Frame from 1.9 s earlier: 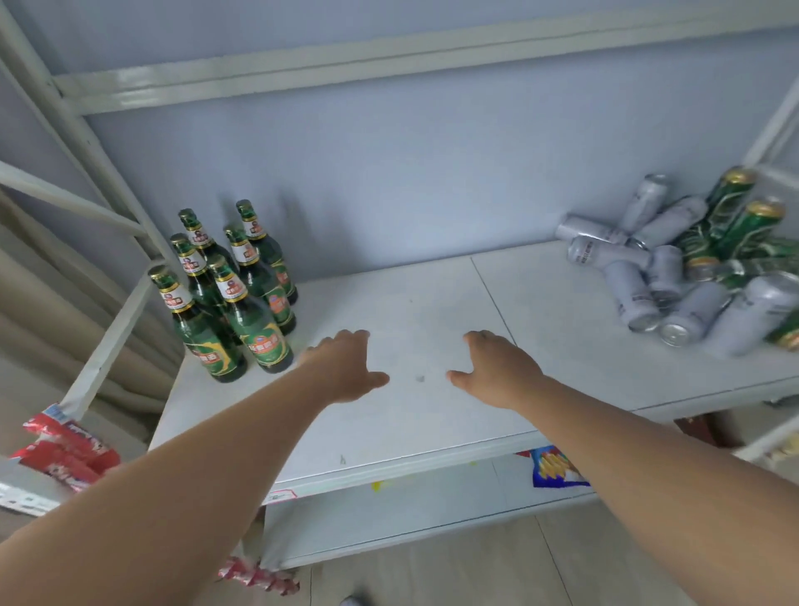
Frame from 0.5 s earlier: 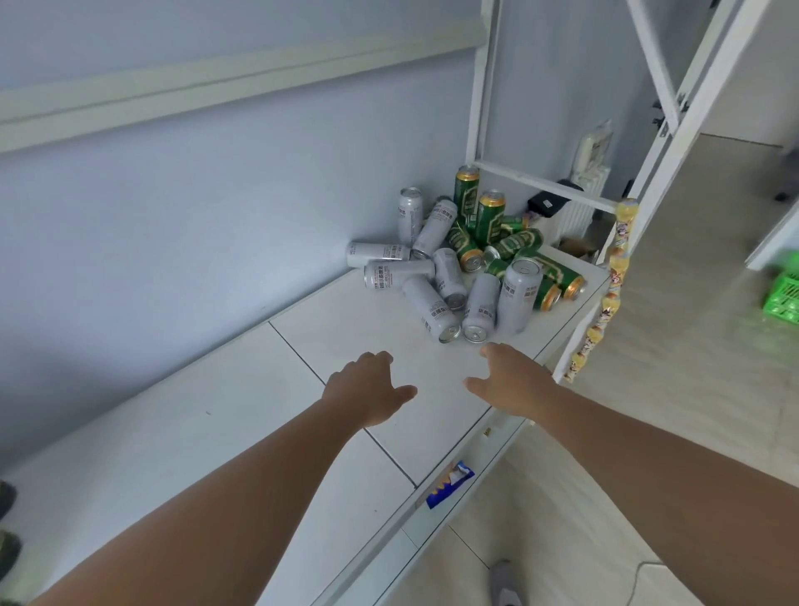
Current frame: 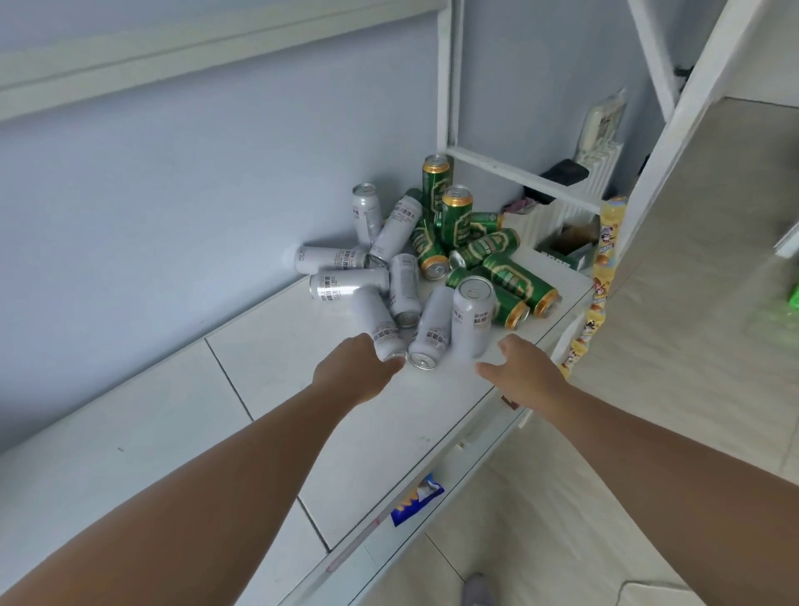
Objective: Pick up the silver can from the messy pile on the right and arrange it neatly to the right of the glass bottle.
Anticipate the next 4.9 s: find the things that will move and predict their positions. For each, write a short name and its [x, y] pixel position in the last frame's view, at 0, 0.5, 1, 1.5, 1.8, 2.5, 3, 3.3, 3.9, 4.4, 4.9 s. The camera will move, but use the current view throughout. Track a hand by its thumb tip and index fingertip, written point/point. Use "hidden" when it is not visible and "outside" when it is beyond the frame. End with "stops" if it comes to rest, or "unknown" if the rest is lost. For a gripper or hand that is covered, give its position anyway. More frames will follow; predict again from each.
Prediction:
silver can: [377, 321] [377, 321] [376, 321] [361, 315] [352, 315] [326, 284] [224, 341] [106, 437] outside outside outside
silver can: [472, 317] [471, 313] [472, 313] [478, 309] [478, 293] [431, 268] [332, 305] [221, 371] [34, 505] [19, 473] [22, 436]
left hand: [400, 355]/[372, 350] [409, 338]/[380, 355] [404, 332]/[385, 348] [371, 336]/[359, 343] [349, 321]/[331, 324] [330, 259]/[307, 243] [224, 326]/[203, 298] [77, 436]/[61, 391] outside outside outside
right hand: [476, 363]/[502, 343] [469, 346]/[485, 324] [455, 346]/[467, 322] [461, 342]/[474, 319] [460, 327]/[475, 309] [421, 306]/[439, 288] [327, 344]/[345, 320] [219, 413]/[246, 380] [38, 554]/[87, 504] [20, 518]/[71, 467] [21, 481]/[63, 433]

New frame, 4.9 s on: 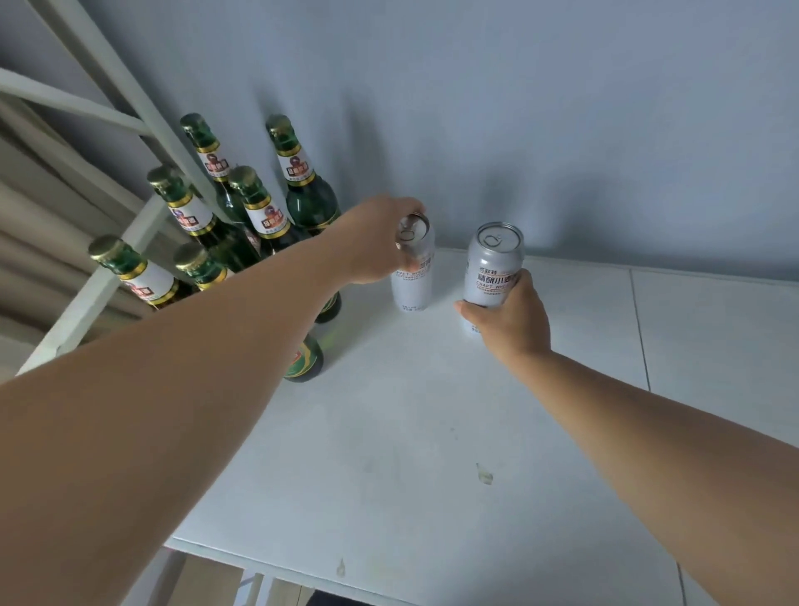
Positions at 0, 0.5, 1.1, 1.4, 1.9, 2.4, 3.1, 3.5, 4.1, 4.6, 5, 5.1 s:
silver can: [413, 265] [411, 246] [406, 242] stops
silver can: [492, 271] [466, 242] stops
left hand: [412, 259]/[424, 226] [406, 240]/[418, 202] [401, 242]/[417, 198] [398, 239]/[415, 199] [391, 237]/[416, 187] [394, 247]/[379, 218] [417, 303]/[390, 298] [494, 375]/[460, 314] outside/[776, 395] outside outside outside
right hand: [458, 303]/[497, 283] [436, 273]/[477, 255] [439, 277]/[476, 256] [439, 277]/[476, 255] [437, 275]/[475, 252] [449, 287]/[478, 268] [485, 324]/[520, 294] [568, 402]/[614, 368] outside outside outside outside

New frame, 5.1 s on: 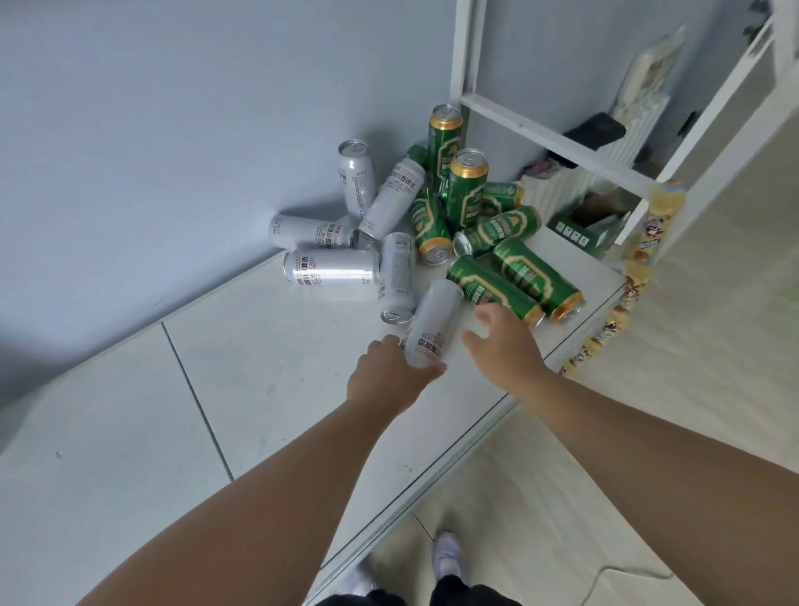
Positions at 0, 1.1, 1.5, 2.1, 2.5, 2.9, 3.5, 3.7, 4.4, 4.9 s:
silver can: [433, 324] [363, 356] [325, 363] [318, 350] [315, 357] [321, 356] [322, 348] [310, 334] [269, 342] [107, 421]
silver can: [397, 277] [396, 279] [396, 272] [397, 259] [398, 251] [399, 245] [403, 238] [401, 236] [355, 241] [231, 292]
left hand: [447, 364]/[403, 353] [360, 373]/[329, 341] [324, 372]/[288, 336] [319, 352]/[290, 320] [324, 353]/[291, 316] [334, 359]/[302, 313] [342, 339]/[301, 317] [331, 324]/[292, 300] [285, 328]/[246, 302] [124, 400]/[79, 369]
right hand: [464, 328]/[477, 305] [426, 293]/[389, 274] [420, 309]/[393, 300] [394, 277]/[390, 235] [388, 242]/[395, 220] [380, 274]/[409, 249] [386, 280]/[410, 258] [386, 279]/[405, 255] [351, 290]/[370, 258] [228, 349]/[254, 305]

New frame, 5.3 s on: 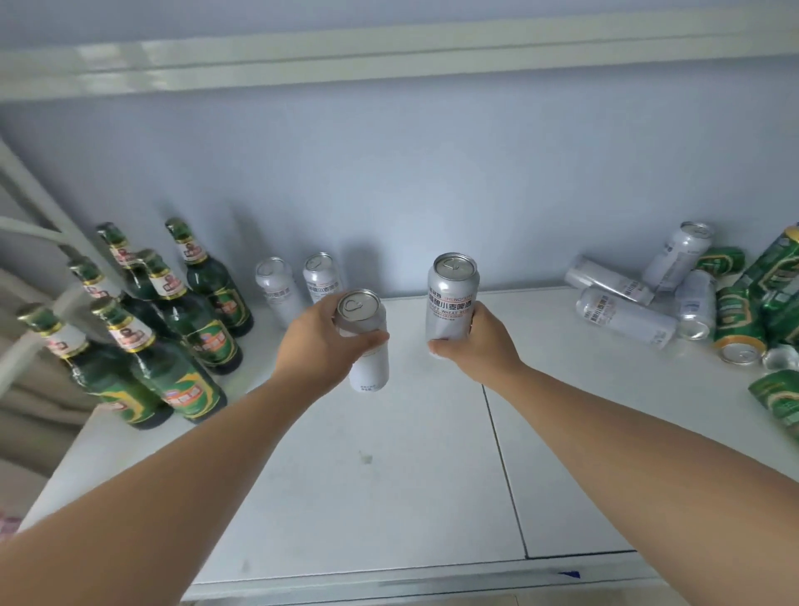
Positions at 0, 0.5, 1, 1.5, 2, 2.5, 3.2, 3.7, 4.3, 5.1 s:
silver can: [365, 341] [282, 349] [268, 330] [274, 322] [278, 322] [279, 322] [283, 333] stops
silver can: [451, 302] [358, 316] [330, 318] [328, 318] [330, 318] [329, 321] [326, 328] stops
left hand: [384, 331]/[364, 300] [292, 336]/[276, 310] [276, 319]/[261, 298] [284, 313]/[268, 295] [287, 314]/[264, 296] [289, 315]/[263, 295] [307, 355]/[287, 340] [431, 363]/[413, 348] [641, 400]/[605, 382] [623, 325]/[615, 346]
right hand: [432, 344]/[452, 319] [343, 356]/[362, 331] [320, 353]/[334, 328] [321, 351]/[333, 329] [319, 352]/[331, 329] [318, 357]/[337, 331] [356, 361]/[377, 347] [479, 386]/[500, 371] [694, 431]/[704, 417] [704, 353]/[714, 347]

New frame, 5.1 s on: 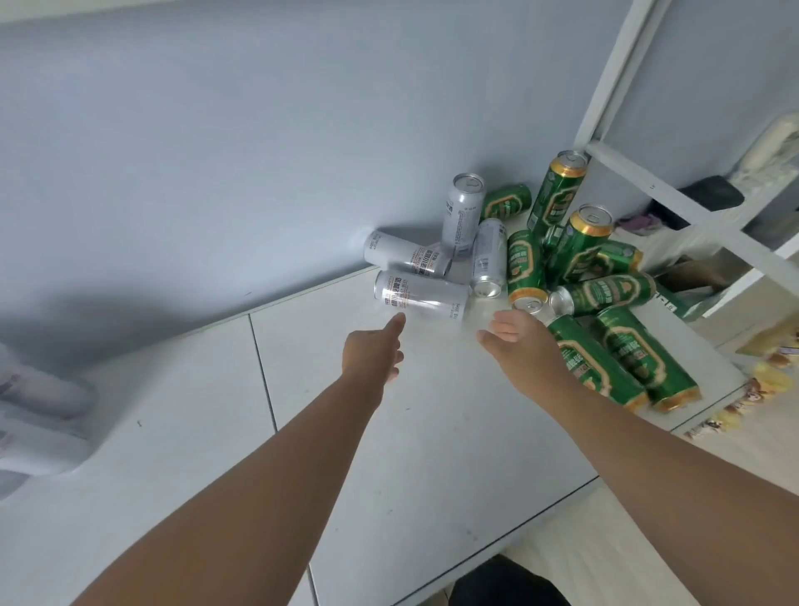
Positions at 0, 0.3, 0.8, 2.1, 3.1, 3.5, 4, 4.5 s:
silver can: [422, 295] [422, 295] [427, 290] [399, 255] [347, 267] [329, 311] [284, 416] [78, 529]
silver can: [462, 214] [462, 214] [462, 216] [462, 206] [433, 239] [426, 264] [405, 317] [283, 393]
left hand: [401, 321]/[398, 347] [411, 281]/[409, 303] [422, 260]/[415, 290] [406, 234]/[392, 253] [368, 257]/[343, 262] [352, 302]/[323, 305] [314, 406]/[272, 405] [111, 522]/[66, 521]
right hand: [479, 332]/[492, 318] [484, 278]/[494, 268] [462, 209]/[479, 201] [450, 233]/[468, 214] [409, 280]/[436, 250] [399, 314]/[426, 278] [385, 383]/[411, 337] [238, 474]/[281, 414]

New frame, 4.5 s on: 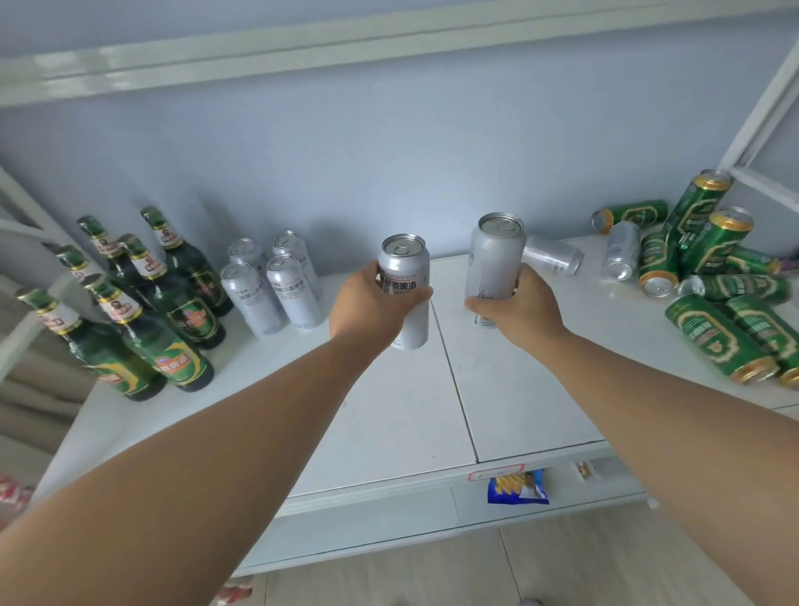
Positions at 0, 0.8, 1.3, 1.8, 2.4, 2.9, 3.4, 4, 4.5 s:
silver can: [404, 291] [282, 336] [225, 335] [232, 333] [246, 328] stops
silver can: [494, 269] [384, 296] [310, 306] [295, 323] stops
left hand: [427, 287]/[400, 285] [301, 326]/[275, 323] [234, 329]/[215, 326] [243, 330]/[221, 329] [256, 333]/[227, 325] [257, 332]/[226, 322] [253, 340]/[232, 341] [341, 357]/[306, 344] [421, 318]/[393, 293]
right hand: [468, 302]/[492, 280] [368, 331]/[391, 305] [295, 338]/[320, 314] [283, 353]/[305, 331] [289, 353]/[298, 328] [288, 351]/[306, 327] [301, 349]/[329, 319] [417, 336]/[433, 302] [472, 311]/[490, 281]

